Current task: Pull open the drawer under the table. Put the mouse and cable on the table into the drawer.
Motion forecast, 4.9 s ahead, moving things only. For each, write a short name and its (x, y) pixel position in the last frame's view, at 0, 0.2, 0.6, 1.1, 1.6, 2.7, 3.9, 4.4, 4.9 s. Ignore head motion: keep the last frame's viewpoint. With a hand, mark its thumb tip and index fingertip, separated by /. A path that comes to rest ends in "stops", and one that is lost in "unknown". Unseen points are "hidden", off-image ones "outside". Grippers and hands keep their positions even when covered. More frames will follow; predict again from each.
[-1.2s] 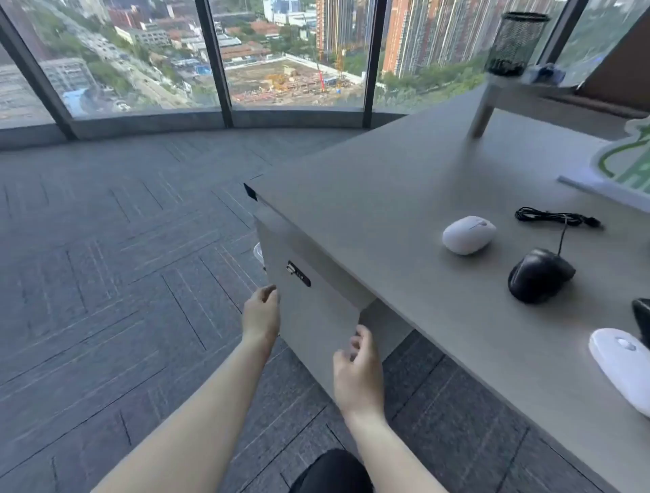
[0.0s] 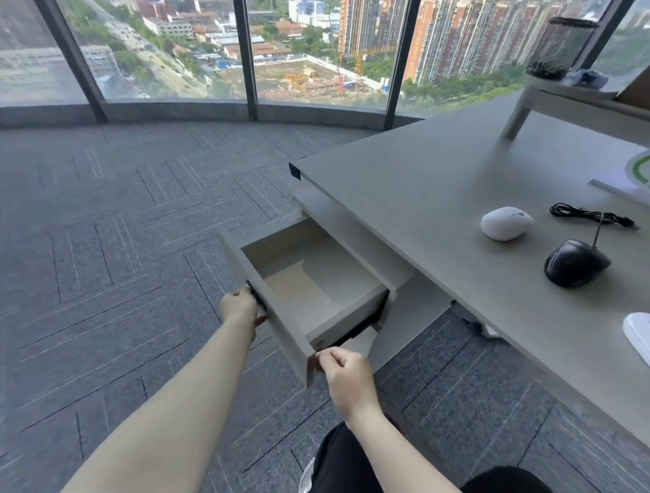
gray desk drawer: (305, 290) (285, 304) (272, 311) (278, 302) stops
small rounded white mouse: (506, 223) (506, 223) (506, 223) (506, 223) (513, 221) (259, 300) (261, 305) stops
black wired mouse with bundled cable: (576, 263) (576, 263) (576, 263) (576, 263) (571, 254) (310, 282) (322, 307) stops
long flat white mouse: (640, 335) (640, 335) (640, 335) (640, 335) (640, 335) hidden outside (622, 298) (352, 213)
larger black wired mouse with bundled cable: outside outside outside outside outside hidden outside outside (597, 169)
left hand: (248, 289)/(252, 293) (197, 312)/(206, 315) (158, 333)/(167, 335) (422, 229)/(423, 219) (520, 236)/(515, 210) (261, 296)/(252, 282) outside (629, 323)/(636, 303) (361, 230)/(357, 194)
right hand: (323, 356)/(317, 376) (268, 398)/(255, 407) (239, 419)/(226, 416) (531, 257)/(542, 227) (551, 257)/(546, 247) (307, 293)/(305, 270) outside outside (574, 168)/(580, 125)

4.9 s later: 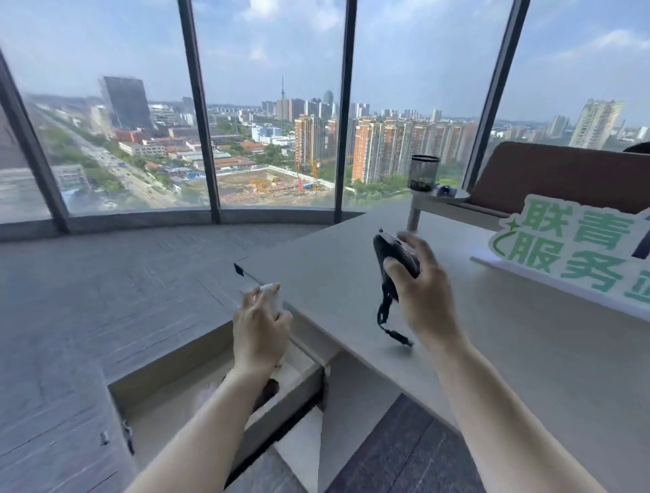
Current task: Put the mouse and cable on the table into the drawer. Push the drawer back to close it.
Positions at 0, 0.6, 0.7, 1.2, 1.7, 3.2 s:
gray desk drawer: (208, 401) (208, 401) (208, 401) (208, 401) (218, 402) (287, 347)
long flat white mouse: (266, 301) (154, 400) (155, 406) (161, 438) (161, 438) hidden
larger black wired mouse with bundled cable: (396, 261) (221, 368) (221, 395) (219, 424) (219, 424) hidden
left hand: (279, 313)/(276, 286) (167, 412)/(173, 386) (172, 420)/(177, 402) (165, 383)/(164, 365) (107, 461)/(111, 437) (283, 349)/(285, 338)
right hand: (387, 261)/(390, 235) (220, 376)/(231, 353) (220, 398)/(230, 376) (224, 386)/(222, 385) outside (319, 373)/(331, 376)

